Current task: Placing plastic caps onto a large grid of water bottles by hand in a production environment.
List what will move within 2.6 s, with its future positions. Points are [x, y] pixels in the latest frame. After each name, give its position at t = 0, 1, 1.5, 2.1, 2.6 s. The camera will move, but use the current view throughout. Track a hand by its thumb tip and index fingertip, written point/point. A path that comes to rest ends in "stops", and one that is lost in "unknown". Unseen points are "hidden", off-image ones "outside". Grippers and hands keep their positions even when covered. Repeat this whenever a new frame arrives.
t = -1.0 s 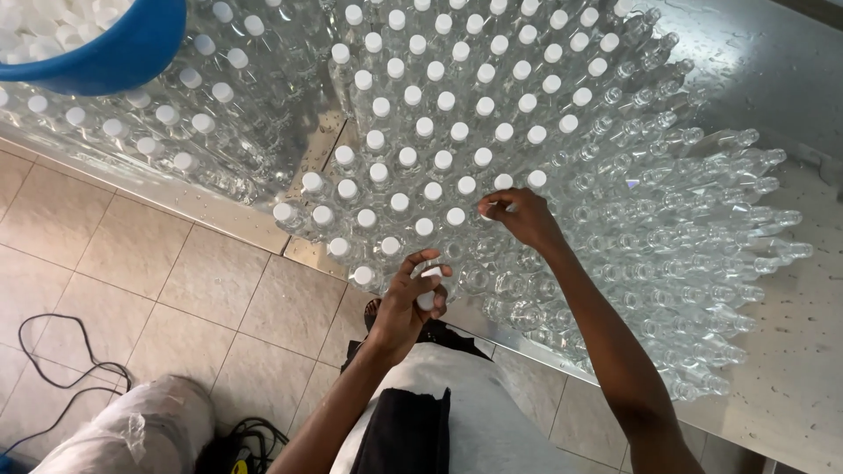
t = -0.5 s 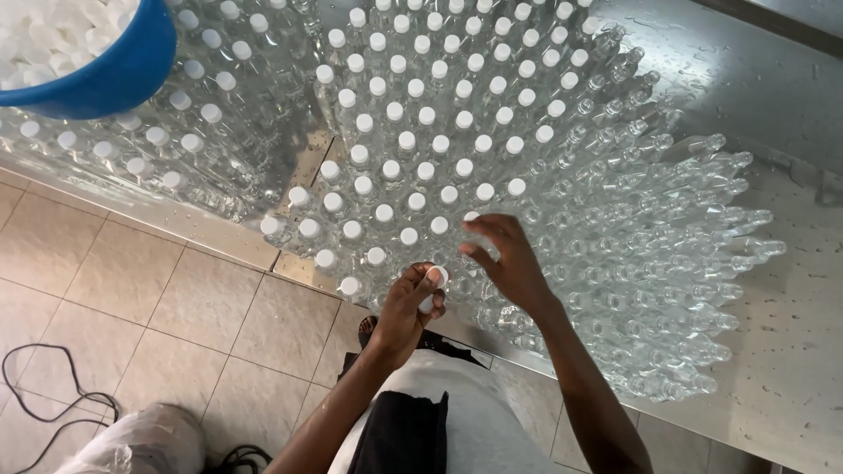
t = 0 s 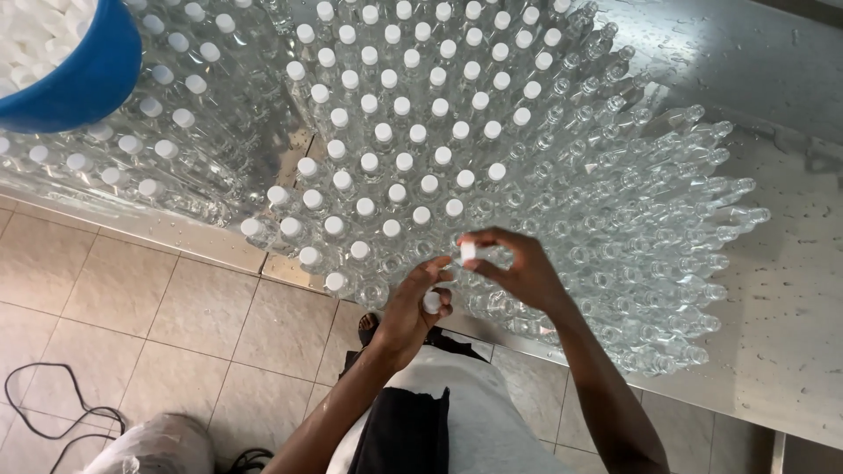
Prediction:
white plastic bottle cap: [468, 252] [485, 202] stops
white plastic bottle cap: [432, 303] [428, 293] [458, 295] [464, 240] [463, 236]
left hand: [434, 269]/[450, 264] [424, 288]/[418, 278] [450, 289]/[440, 251] [377, 294]/[370, 264] [203, 324]/[203, 304]
right hand: [469, 266]/[466, 239] [480, 204]/[478, 200] [461, 317]/[452, 289] [460, 250]/[454, 230] [460, 239]/[454, 237]

